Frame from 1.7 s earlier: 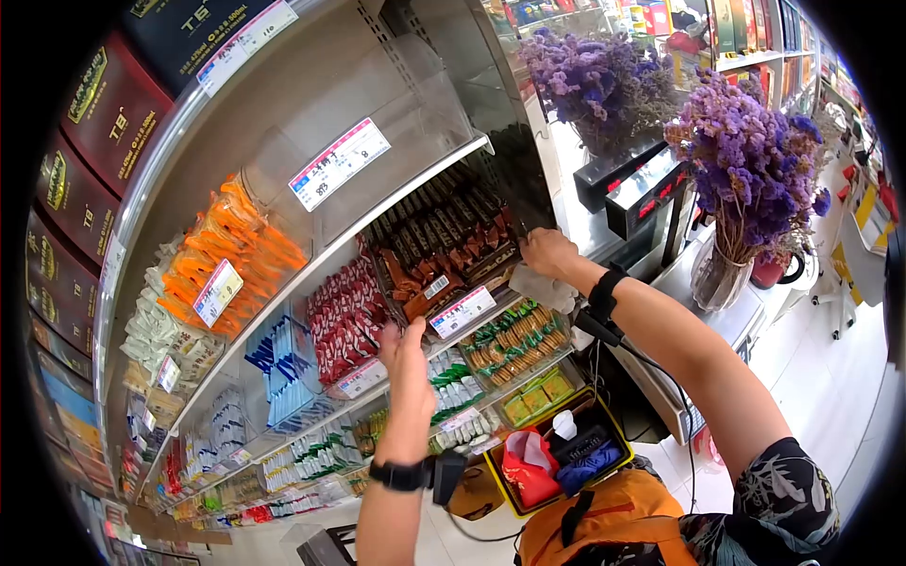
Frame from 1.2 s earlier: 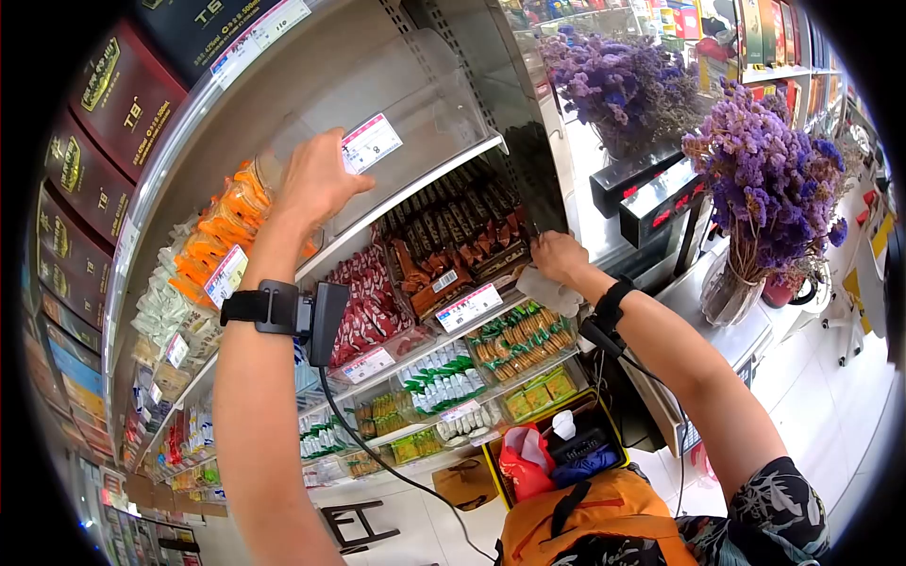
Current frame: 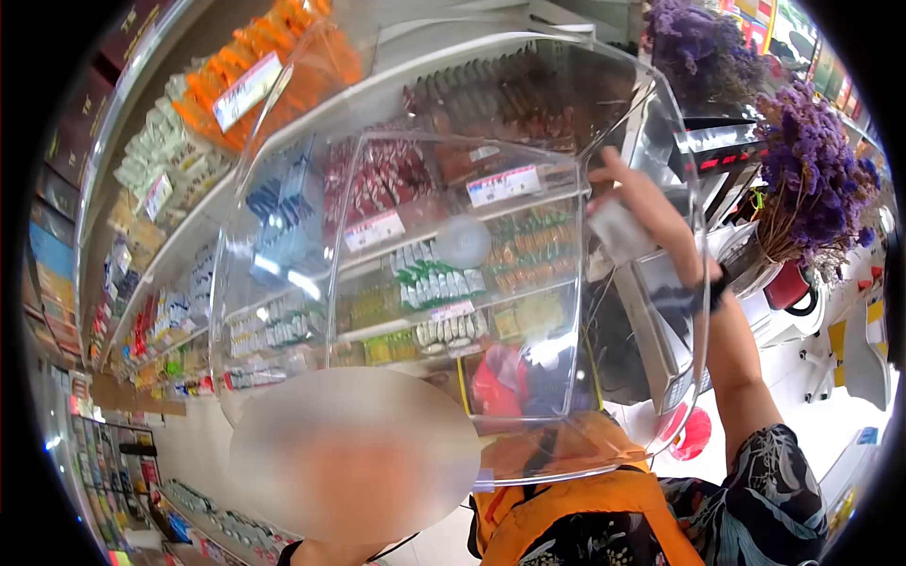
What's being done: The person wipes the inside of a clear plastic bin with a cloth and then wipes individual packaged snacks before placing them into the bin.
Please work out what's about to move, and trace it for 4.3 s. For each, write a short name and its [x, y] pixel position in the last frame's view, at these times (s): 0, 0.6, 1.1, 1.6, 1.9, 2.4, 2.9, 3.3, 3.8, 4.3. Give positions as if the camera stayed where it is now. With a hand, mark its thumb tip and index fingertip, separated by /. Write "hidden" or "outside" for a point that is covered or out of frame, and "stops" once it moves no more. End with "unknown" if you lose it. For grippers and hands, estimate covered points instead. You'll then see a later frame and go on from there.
clear plastic bin: [453, 262] [416, 382] [409, 435] [439, 439] [453, 439] [457, 433] [446, 438] [444, 444] stops
grey cloth: [617, 231] [558, 417] [531, 468] [395, 398] [425, 385] [435, 485] [488, 445] [447, 417] [404, 429] [461, 386]
left hand: [404, 440]/[400, 446] [394, 515]/[388, 483] [356, 484]/[343, 440] [375, 483]/[371, 441] [386, 485]/[385, 439] [388, 484]/[386, 437] [380, 488]/[372, 441] [381, 493]/[374, 448] [383, 495]/[374, 449] [381, 506]/[368, 461]
right hand: [607, 165]/[594, 173] [525, 366]/[519, 326] [501, 424]/[493, 389] [420, 481]/[405, 441] [421, 417]/[406, 390] [459, 512]/[445, 508] [513, 485]/[502, 473] [485, 447]/[470, 437] [424, 463]/[418, 457] [471, 410]/[456, 383]

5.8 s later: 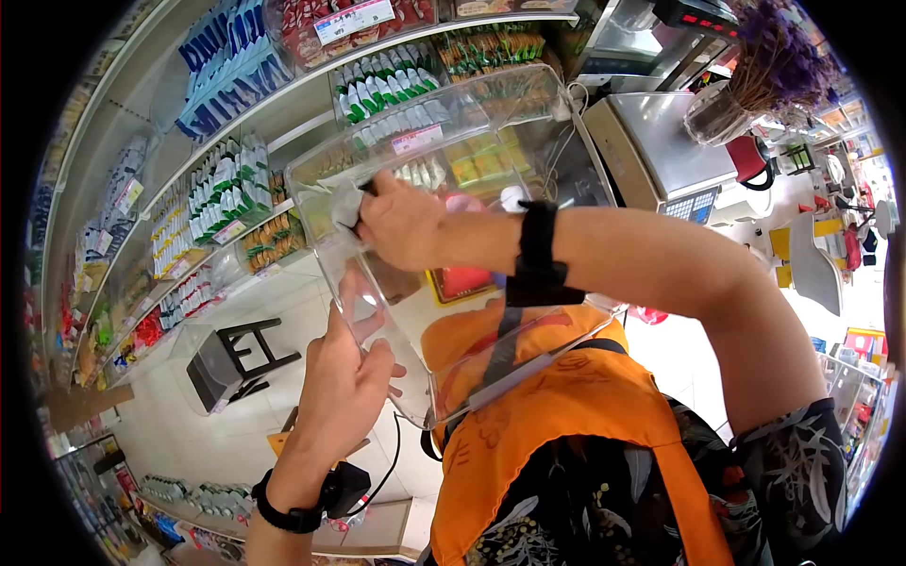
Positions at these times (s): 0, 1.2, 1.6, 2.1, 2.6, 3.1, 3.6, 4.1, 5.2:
clear plastic bin: [453, 241] [436, 262] [376, 275] [380, 326] [362, 339] [344, 317] [367, 306] [358, 327] [378, 294]
grey cloth: [351, 205] [502, 344] [635, 327] [430, 366] [449, 342] [561, 351] [469, 358] [498, 368] [466, 334]
left hand: [376, 347]/[347, 280] [350, 369]/[324, 308] [295, 374]/[270, 321] [321, 417]/[273, 360] [335, 432]/[287, 372] [344, 429]/[269, 372] [376, 431]/[292, 359] [375, 443]/[287, 387] [373, 412]/[303, 352]
right hand: [364, 235]/[371, 218] [510, 354]/[532, 355] [635, 331]/[661, 319] [461, 384]/[442, 378] [488, 352]/[489, 351] [550, 350]/[581, 320] [491, 359]/[490, 348] [543, 372]/[560, 364] [506, 341]/[477, 346]

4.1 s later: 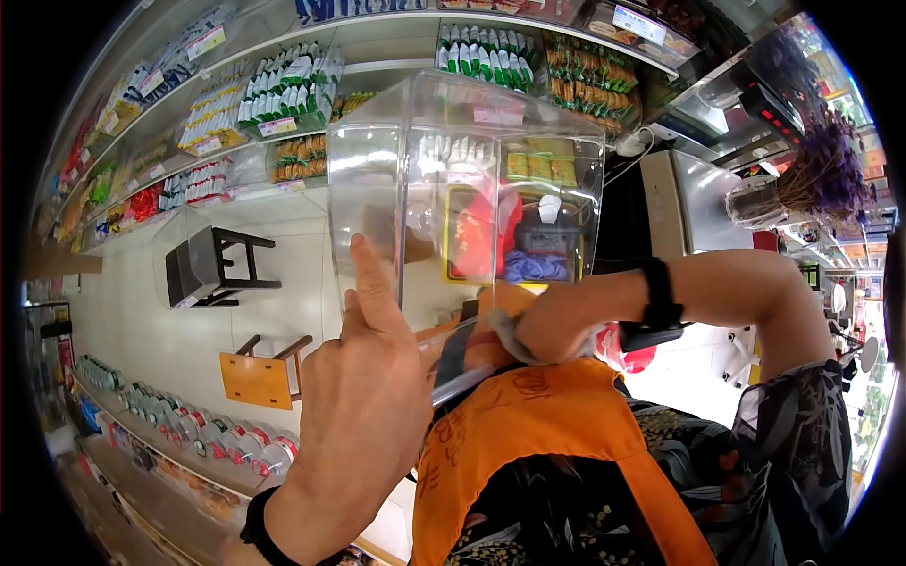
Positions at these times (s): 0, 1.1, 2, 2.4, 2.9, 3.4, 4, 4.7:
clear plastic bin: [464, 219] [482, 210] [427, 235] [330, 302] [206, 354] [164, 357] [151, 331] [195, 290]
clear plastic bin: [185, 258] [185, 258] [185, 258] [185, 258] [185, 258] [185, 258] [194, 259] [202, 238]
grey cloth: [521, 340] [493, 301] [573, 263] [437, 298] [212, 373] [155, 348] [213, 281] [218, 268]
left hand: [415, 357]/[350, 254] [434, 318]/[393, 221] [341, 318]/[304, 265] [233, 384]/[219, 353] [181, 437]/[179, 428] [154, 414]/[155, 405] [138, 366]/[138, 361] [165, 320]/[172, 325]
right hand: [564, 354]/[579, 354] [529, 320]/[499, 316] [535, 241]/[537, 246] [384, 288]/[415, 286] [193, 350]/[213, 351] [139, 328]/[162, 333] [206, 260]/[217, 255] [217, 253]/[228, 247]

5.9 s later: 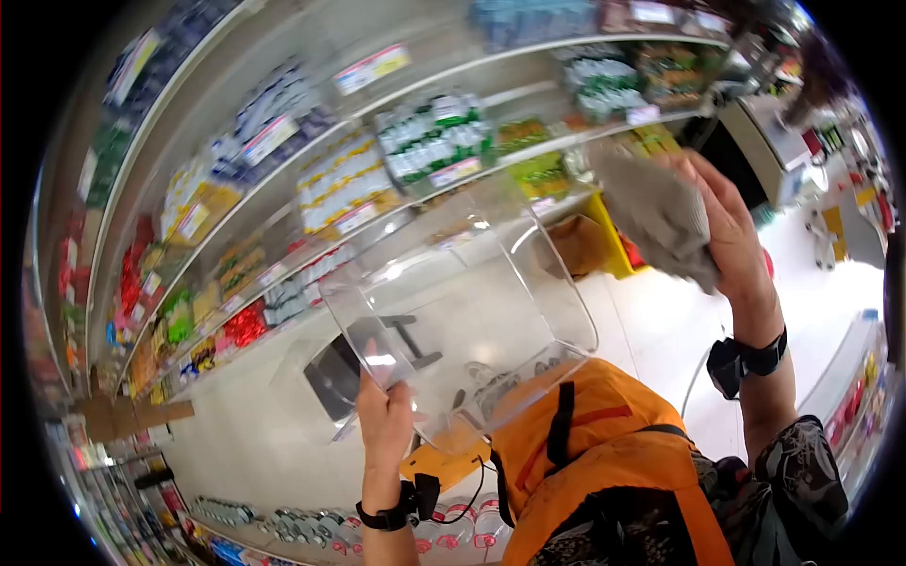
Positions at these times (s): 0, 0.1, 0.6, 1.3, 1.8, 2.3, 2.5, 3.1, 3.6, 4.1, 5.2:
clear plastic bin: [460, 304] [504, 298] [679, 268] [648, 293] [639, 285] [733, 158] [772, 129] hidden hidden hidden hidden
grey cloth: [654, 215] [664, 193] [609, 228] [670, 293] [673, 358] [806, 313] [802, 260] [835, 110] hidden hidden [755, 59]
left hand: [401, 385]/[372, 339] [453, 369]/[422, 317] [641, 326]/[619, 260] [599, 346]/[592, 279] [592, 321]/[583, 256] [699, 173]/[666, 129] [772, 133]/[741, 88] unknown
right hand: [668, 180]/[640, 173] [680, 186]/[656, 176] [611, 255]/[607, 250] [657, 345]/[654, 336] [665, 365]/[663, 358] [814, 269]/[795, 262] [815, 214]/[792, 218] unknown

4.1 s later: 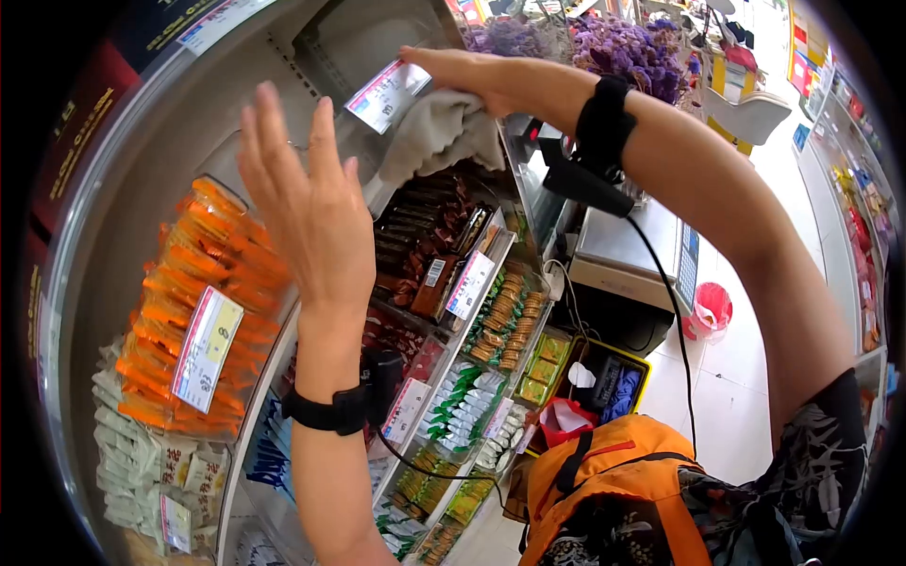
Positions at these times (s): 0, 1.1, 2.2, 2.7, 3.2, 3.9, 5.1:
clear plastic bin: [340, 120] [361, 133] [353, 133] [338, 146] stops
grey cloth: [442, 137] [554, 255] [536, 254] [528, 262] [521, 241] [513, 233] hidden
left hand: [354, 155]/[321, 96] [328, 156]/[322, 119] [320, 117]/[286, 135] [352, 123]/[318, 100] [448, 334]/[452, 349] [441, 311]/[447, 313] [424, 299]/[434, 296]
right hand: [405, 59]/[419, 87] [513, 203]/[511, 231] [484, 207]/[501, 221] [481, 218]/[497, 223] [477, 204]/[489, 212] [465, 195]/[486, 201] [470, 203]/[471, 205]

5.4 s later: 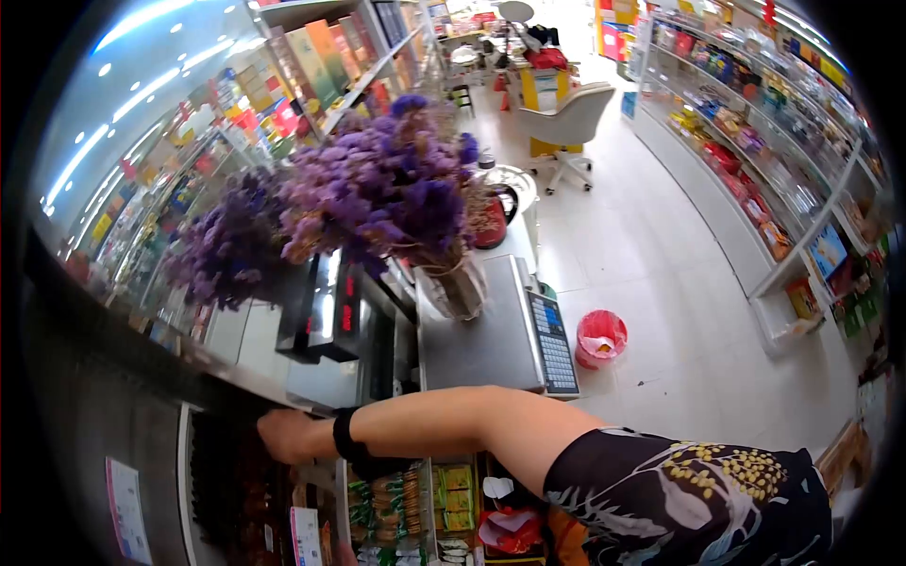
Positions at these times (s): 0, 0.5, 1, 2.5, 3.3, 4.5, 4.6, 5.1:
grey cloth: hidden [321, 435] [330, 469] [447, 475] [472, 460] outside outside outside
clear bin of brown packaged snacks: [262, 488] [261, 493] [259, 507] [322, 511] [355, 515] outside outside hidden
left hand: [292, 564]/[300, 536] outside/[301, 548] outside/[302, 548] outside outside unknown
right hand: [275, 444]/[282, 443] [270, 431]/[269, 426] [262, 441]/[271, 434] [372, 438]/[375, 433] [408, 431]/[406, 430] outside outside outside

